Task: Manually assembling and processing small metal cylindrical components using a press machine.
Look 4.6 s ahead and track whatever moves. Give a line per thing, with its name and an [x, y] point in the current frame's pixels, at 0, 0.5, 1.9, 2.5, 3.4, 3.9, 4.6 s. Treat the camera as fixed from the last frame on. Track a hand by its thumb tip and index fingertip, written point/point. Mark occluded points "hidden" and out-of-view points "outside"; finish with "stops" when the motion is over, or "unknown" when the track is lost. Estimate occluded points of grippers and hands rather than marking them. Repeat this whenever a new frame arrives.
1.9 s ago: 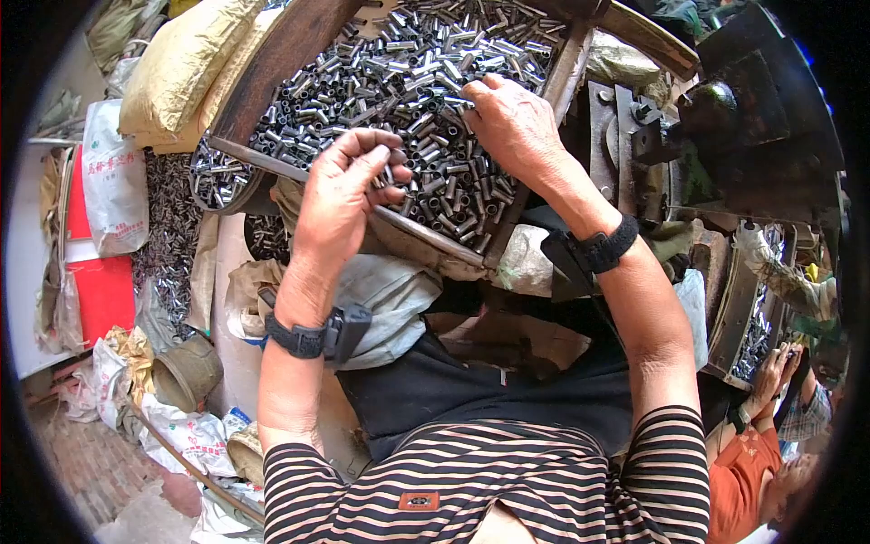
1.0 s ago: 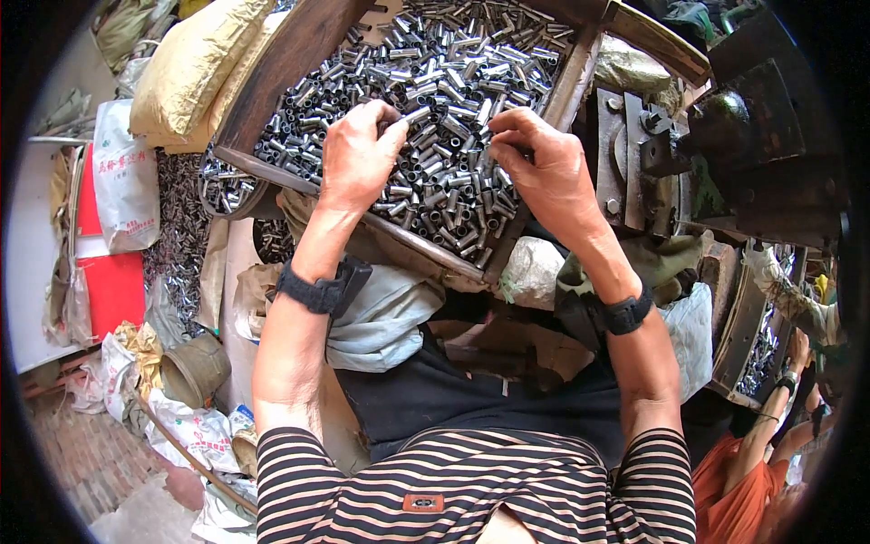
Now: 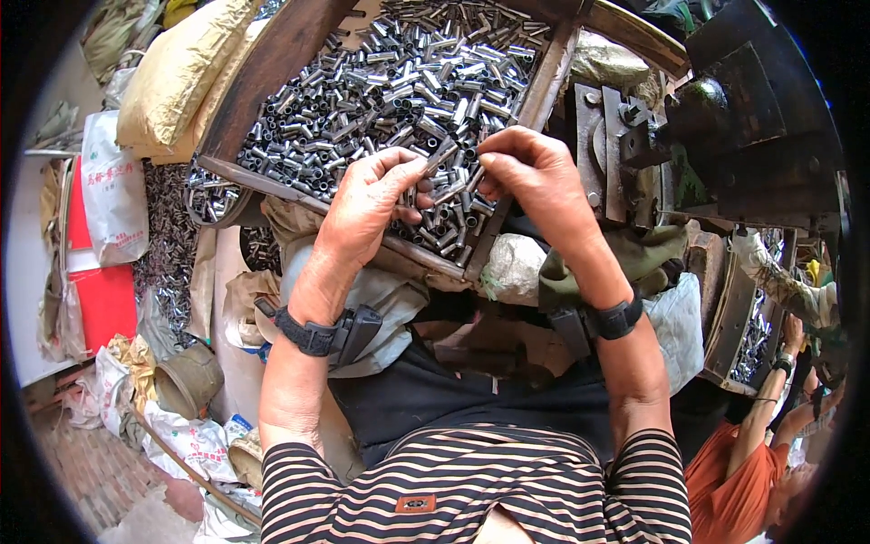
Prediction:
dark metal pin: [438, 159] [439, 169] hidden hidden [473, 213] [488, 234] [504, 274]
shiny metal sleeve: [480, 166] [469, 170] [509, 200] [503, 209] [500, 214] [503, 238] [511, 276]
silver metal tube: hidden hidden [515, 226] [510, 235] [506, 244] [505, 269] [517, 305]
left hand: [421, 161]/[431, 171] [424, 172]/[433, 177] [416, 197]/[414, 190] [445, 216]/[438, 203] [457, 211]/[459, 203] [481, 235]/[487, 227] [498, 272]/[504, 266]
right hand: [489, 153]/[480, 152] [496, 163]/[489, 161] [528, 201]/[518, 202] [526, 208]/[516, 213] [523, 216]/[510, 222] [520, 242]/[511, 247] [522, 271]/[512, 280]

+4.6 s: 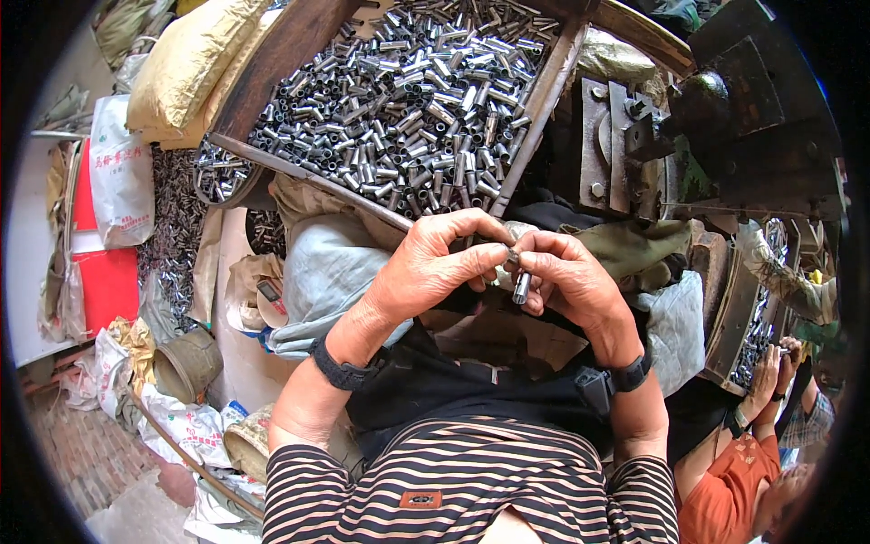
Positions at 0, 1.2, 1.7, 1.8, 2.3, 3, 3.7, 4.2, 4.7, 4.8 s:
silver metal tube: [521, 287] [515, 262] [521, 233] [516, 215] [486, 199] [497, 209] [544, 232] [575, 246] [611, 208] [612, 185]
short steel pin: hidden hidden [418, 165] [427, 176] [459, 196] [473, 199] [523, 214] hidden hidden hidden
left hand: [502, 251]/[508, 247] [419, 181]/[426, 167] [418, 172]/[420, 162] [422, 171]/[424, 166] [445, 193]/[451, 183] [458, 191]/[459, 180] [510, 211]/[508, 195] [563, 251]/[560, 239] [599, 205]/[598, 197] [601, 180]/[595, 171]
right hand: [526, 253]/[516, 262] [529, 235]/[518, 238] [539, 212]/[530, 214] [541, 195]/[532, 197] [514, 195]/[509, 190] [523, 212]/[518, 208] [571, 232]/[562, 226] [599, 243]/[591, 239] [733, 293]/[726, 284] [788, 340]/[787, 330]

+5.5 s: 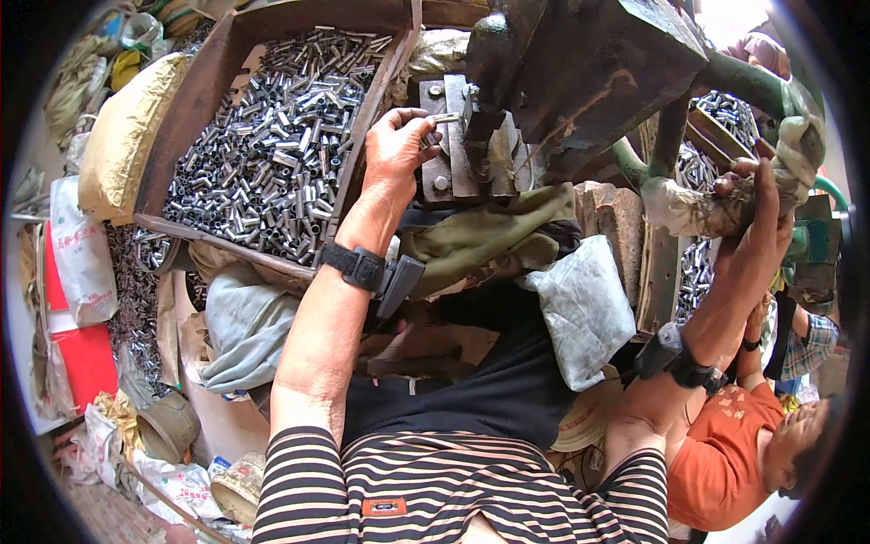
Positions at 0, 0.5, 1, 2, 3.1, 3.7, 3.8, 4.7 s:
silver metal tube: [443, 118] [463, 113] [451, 114] [462, 119] [455, 117] hidden hidden [453, 117]
left hand: [431, 120]/[427, 115] [466, 113]/[464, 116] [440, 111]/[439, 115] [457, 104]/[458, 113] [451, 96]/[447, 106] [463, 96]/[450, 109] [463, 98]/[455, 113] [443, 110]/[440, 107]
right hand: [772, 172]/[759, 145] [768, 145]/[767, 123] [743, 163]/[738, 148] [766, 158]/[754, 135] [751, 168]/[736, 146] [772, 155]/[750, 132] [772, 153]/[751, 132] [756, 161]/[738, 143]

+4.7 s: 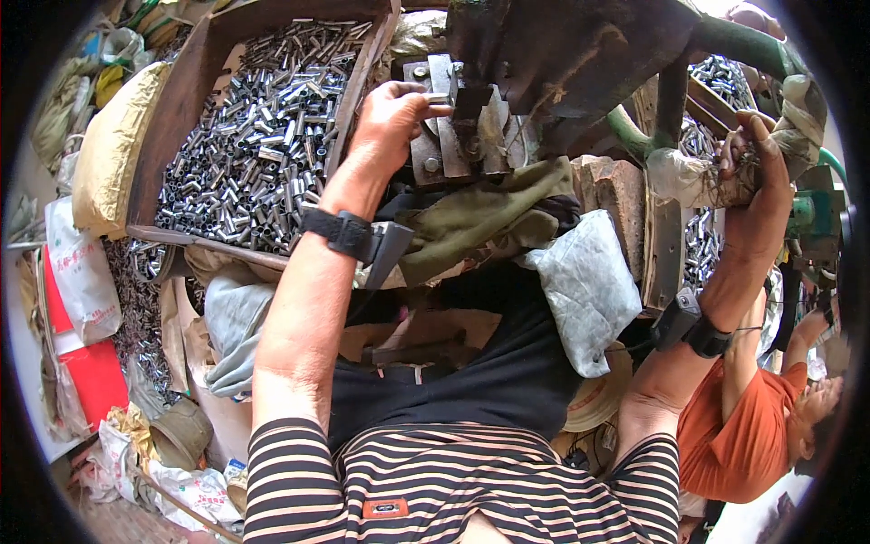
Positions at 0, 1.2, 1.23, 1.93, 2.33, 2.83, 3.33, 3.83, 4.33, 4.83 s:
cloth-wrapped green press lever: [723, 180] [712, 181] [710, 180] [721, 180] [715, 176] [721, 180] [698, 176] stops
shiny metal sleeve: hidden hidden hidden hidden hidden hidden hidden hidden [297, 182] [313, 213]
left hand: [429, 91]/[426, 89] [429, 110]/[422, 114] [431, 106]/[421, 105] [434, 92]/[434, 93] [456, 88]/[448, 104] [395, 119]/[373, 119] [258, 183]/[245, 188] [251, 193]/[243, 192] [261, 198]/[272, 194] [291, 209]/[300, 205]
right hand: [756, 128]/[736, 110] [730, 149]/[730, 113] [734, 146]/[730, 112] [752, 129]/[734, 112] [749, 143]/[735, 122] [738, 164]/[726, 143] [556, 186]/[551, 189] [300, 197]/[303, 175] [302, 183]/[309, 178] [325, 221]/[324, 208]

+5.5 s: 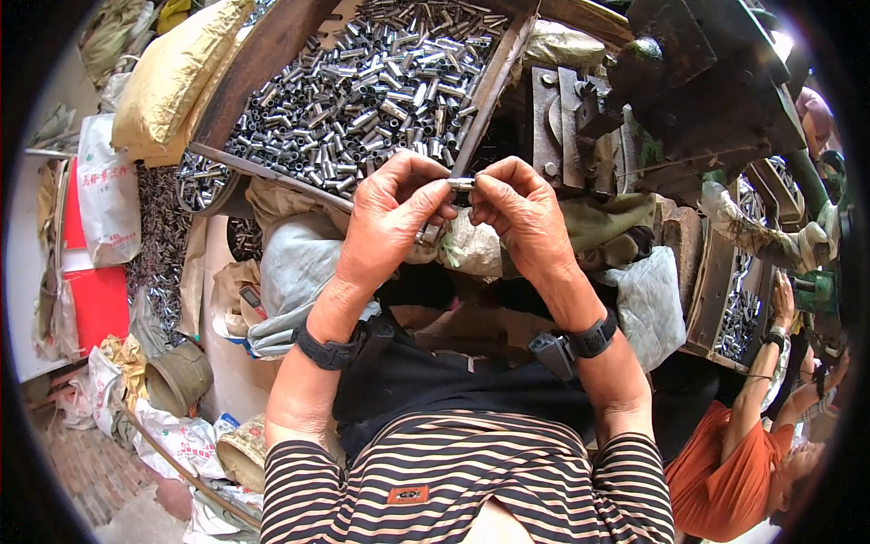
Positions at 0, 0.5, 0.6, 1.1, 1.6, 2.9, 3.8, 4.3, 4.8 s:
shiny metal sleeve: [461, 182] [402, 176] [375, 165] hidden hidden hidden hidden hidden hidden
left hand: [443, 184]/[443, 179] [376, 154]/[402, 163] [349, 143]/[376, 146] [374, 150]/[377, 148] [404, 162]/[400, 149] [371, 154]/[378, 154] stops
right hand: [488, 178]/[485, 180] [466, 156]/[466, 159] [463, 130]/[466, 121] [450, 116]/[437, 106] [453, 119]/[443, 110] [439, 142]/[449, 131] [457, 140]/[456, 131] [418, 162]/[430, 140] [424, 156]/[426, 146]

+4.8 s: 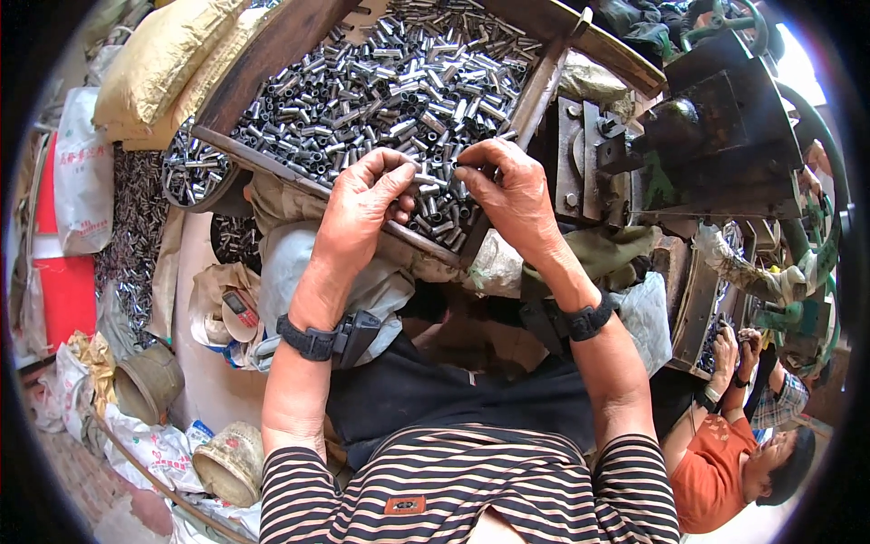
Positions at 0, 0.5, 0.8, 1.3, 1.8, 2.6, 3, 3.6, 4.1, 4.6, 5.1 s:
shiny metal sleeve: [455, 169] [470, 154] [473, 156] [473, 162] [473, 188] [496, 225] [373, 181] hidden hidden hidden hidden
short steel pin: hidden hidden [423, 177] [428, 179] [447, 184] [488, 225] hidden hidden hidden hidden hidden
shiny metal sleeve: hidden hidden hidden hidden hidden hidden hidden [437, 164] [465, 213] [496, 203] [503, 210]
left hand: [408, 166]/[414, 167] [408, 165]/[413, 167] [410, 165]/[414, 167] [412, 167]/[418, 168] [429, 174]/[433, 174] [485, 218]/[488, 213] [353, 156]/[372, 150] [415, 194]/[410, 182] [455, 218]/[454, 211] [465, 196]/[465, 194] [486, 202]/[486, 199]
right hand: [465, 175]/[468, 164] [475, 162]/[478, 152] [489, 149]/[483, 134] [495, 155]/[486, 155] [498, 186]/[495, 181] [516, 221]/[508, 218] [481, 184]/[484, 172] [451, 165]/[450, 157] [479, 232]/[468, 204] [528, 197]/[522, 202] [526, 211]/[523, 213]

